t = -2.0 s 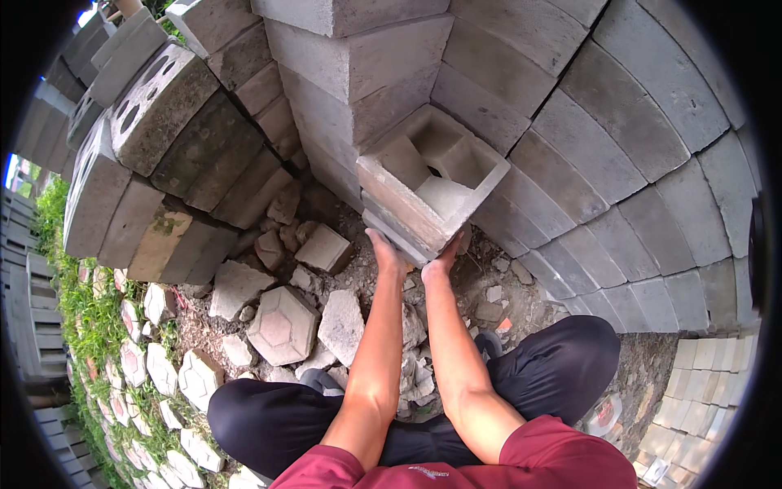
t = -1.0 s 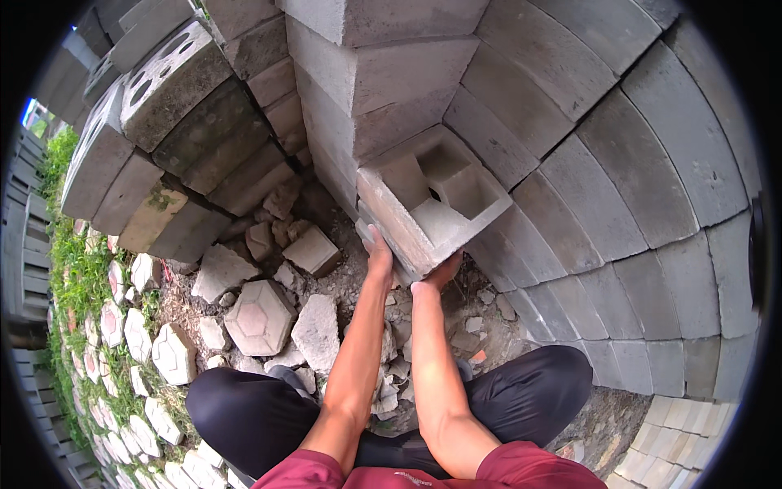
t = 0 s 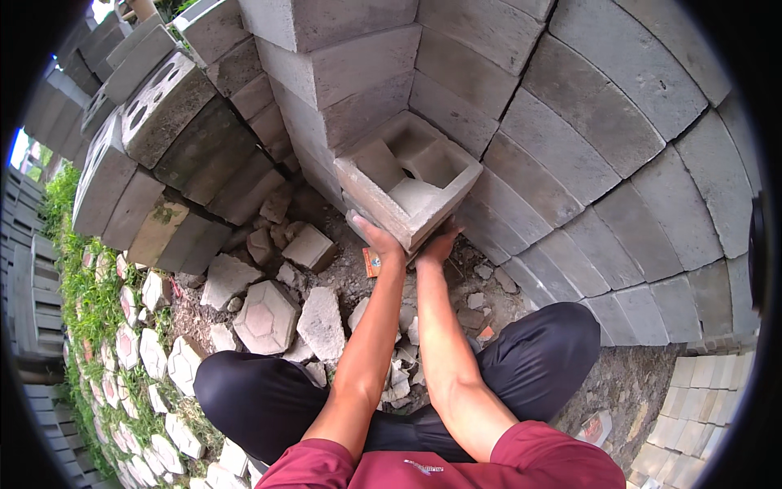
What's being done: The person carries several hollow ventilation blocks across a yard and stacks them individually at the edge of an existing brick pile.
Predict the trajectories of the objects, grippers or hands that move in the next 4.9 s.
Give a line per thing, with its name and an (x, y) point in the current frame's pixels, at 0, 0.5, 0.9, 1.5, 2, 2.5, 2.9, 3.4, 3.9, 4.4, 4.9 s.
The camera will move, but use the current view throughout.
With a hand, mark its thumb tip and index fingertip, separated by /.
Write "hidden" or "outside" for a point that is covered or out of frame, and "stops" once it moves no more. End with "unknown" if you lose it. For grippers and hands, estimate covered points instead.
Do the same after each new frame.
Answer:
left hand: (352, 220)/(357, 205) (346, 229)/(353, 216) (345, 228)/(355, 218) (370, 227)/(375, 224) (272, 305)/(282, 303) (158, 449)/(163, 440) outside unknown
right hand: (463, 226)/(447, 209) (471, 259)/(446, 247) (448, 261)/(420, 250) (426, 258)/(420, 265) (356, 290)/(360, 301) (147, 373)/(168, 375) (72, 443)/(81, 442) unknown

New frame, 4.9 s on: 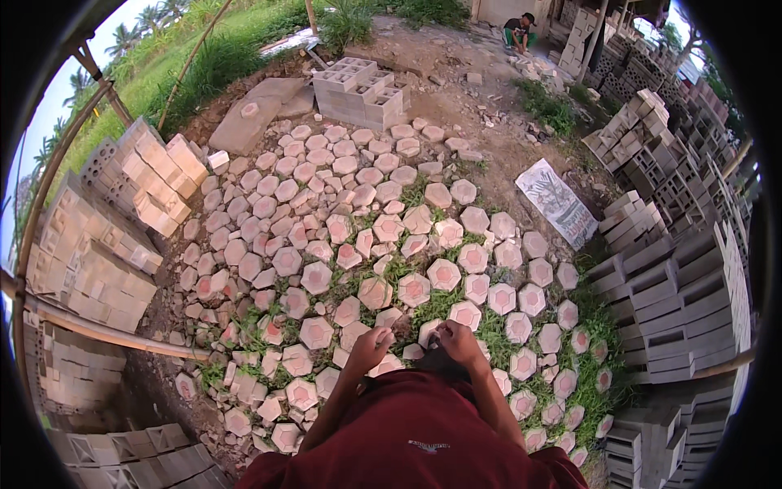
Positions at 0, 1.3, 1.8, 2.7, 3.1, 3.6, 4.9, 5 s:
square hollow concrete ventilation block: (346, 82) (346, 82) (346, 82) (346, 82) (346, 82) (346, 82) (332, 73) (326, 63)
left hand: (394, 336)/(392, 330) (361, 131)/(357, 134) (348, 89)/(346, 93) (317, 62)/(317, 65) (311, 62)/(312, 65) (312, 71)/(313, 75) (313, 81)/(317, 85) (313, 80)/(318, 84)
right hand: (444, 330)/(444, 329) (395, 131)/(399, 135) (374, 92)/(376, 96) (336, 65)/(338, 67) (330, 62)/(333, 64) (328, 73)/(330, 74) (330, 70)/(335, 71) (325, 58)/(329, 61)

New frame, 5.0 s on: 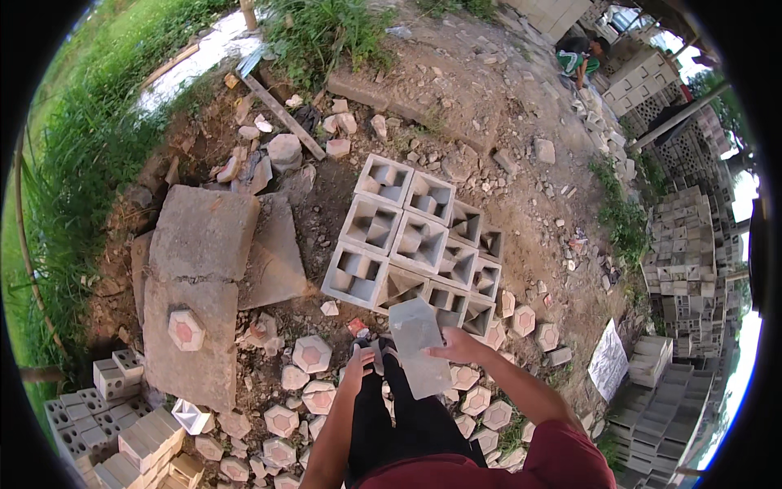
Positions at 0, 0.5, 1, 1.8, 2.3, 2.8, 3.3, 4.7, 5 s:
square hollow concrete ventilation block: (419, 348) (490, 423) (482, 486) outside outside outside outside outside outside
left hand: (360, 345)/(376, 350) (470, 378)/(487, 387) (496, 443)/(488, 449) (507, 458)/(491, 465) (549, 466)/(534, 471) outside outside outside outside
right hand: (428, 353)/(429, 338) (543, 441)/(530, 420) outside outside outside outside outside outside outside

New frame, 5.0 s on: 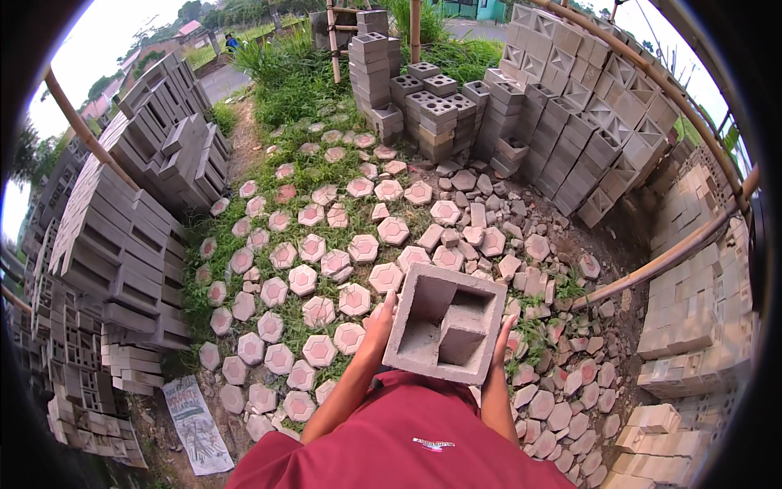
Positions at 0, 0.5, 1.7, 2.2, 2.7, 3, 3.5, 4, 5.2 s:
square hollow concrete ventilation block: (446, 324) (455, 228) (440, 131) (444, 131) (429, 134) (443, 129) (481, 132) (495, 138) (514, 150)
left hand: (390, 293)/(406, 307) (411, 192)/(422, 210) (406, 110)/(413, 120) (424, 114)/(425, 119) (413, 126)/(413, 130) (431, 122)/(429, 125) (469, 123)/(468, 128) (485, 124)/(482, 131) (498, 135)/(505, 142)
right hand: (516, 314)/(486, 303) (511, 216)/(490, 213) (476, 117)/(463, 123) (476, 125)/(466, 131) (444, 131)/(446, 143) (454, 130)/(455, 140) (490, 129)/(493, 139) (502, 138)/(503, 145) (520, 151)/(523, 154)

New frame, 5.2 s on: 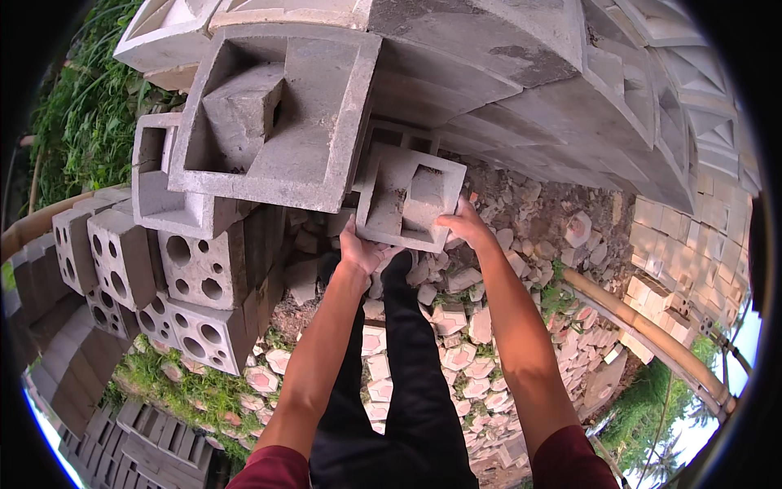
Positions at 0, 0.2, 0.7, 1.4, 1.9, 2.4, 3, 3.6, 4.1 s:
square hollow concrete ventilation block: (411, 198) (417, 184) (397, 165) (392, 163) (395, 157) (395, 157) (395, 157) hidden hidden
left hand: (355, 216)/(381, 211) (360, 204)/(385, 198) (348, 209)/(366, 199) (352, 183)/(367, 170) (393, 245)/(394, 250) (411, 364)/(412, 350) (450, 487)/(461, 474) outside outside
right hand: (437, 220)/(442, 199) (442, 203)/(446, 183) (426, 184)/(431, 165) (455, 169)/(426, 180) (443, 271)/(430, 269) (437, 394)/(431, 388) outside outside outside

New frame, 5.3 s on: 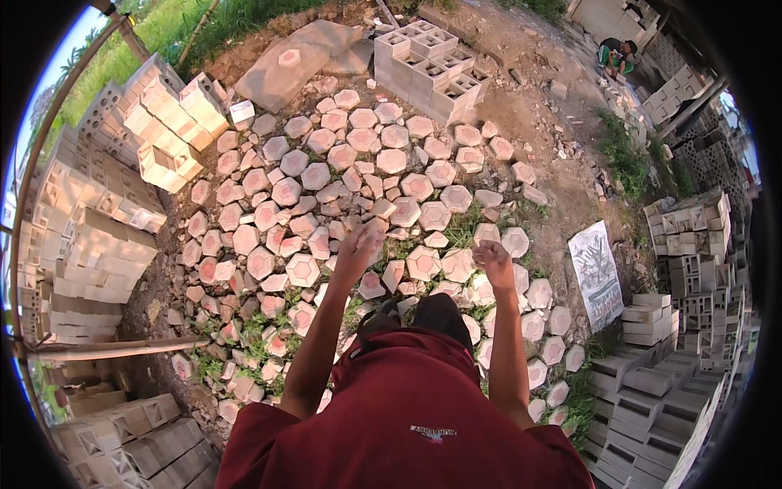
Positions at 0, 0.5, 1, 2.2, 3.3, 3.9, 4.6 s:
left hand: (372, 235)/(376, 229) (405, 154)/(407, 157) (375, 104)/(374, 109) (343, 6)/(348, 9) (391, 15)/(390, 19) (387, 21)/(386, 25) (383, 14)/(382, 19)
right hand: (482, 247)/(477, 246) (467, 153)/(463, 154) (423, 90)/(420, 96) (395, 18)/(391, 20) (396, 46)/(390, 53) (396, 57)/(389, 62) (392, 54)/(385, 59)

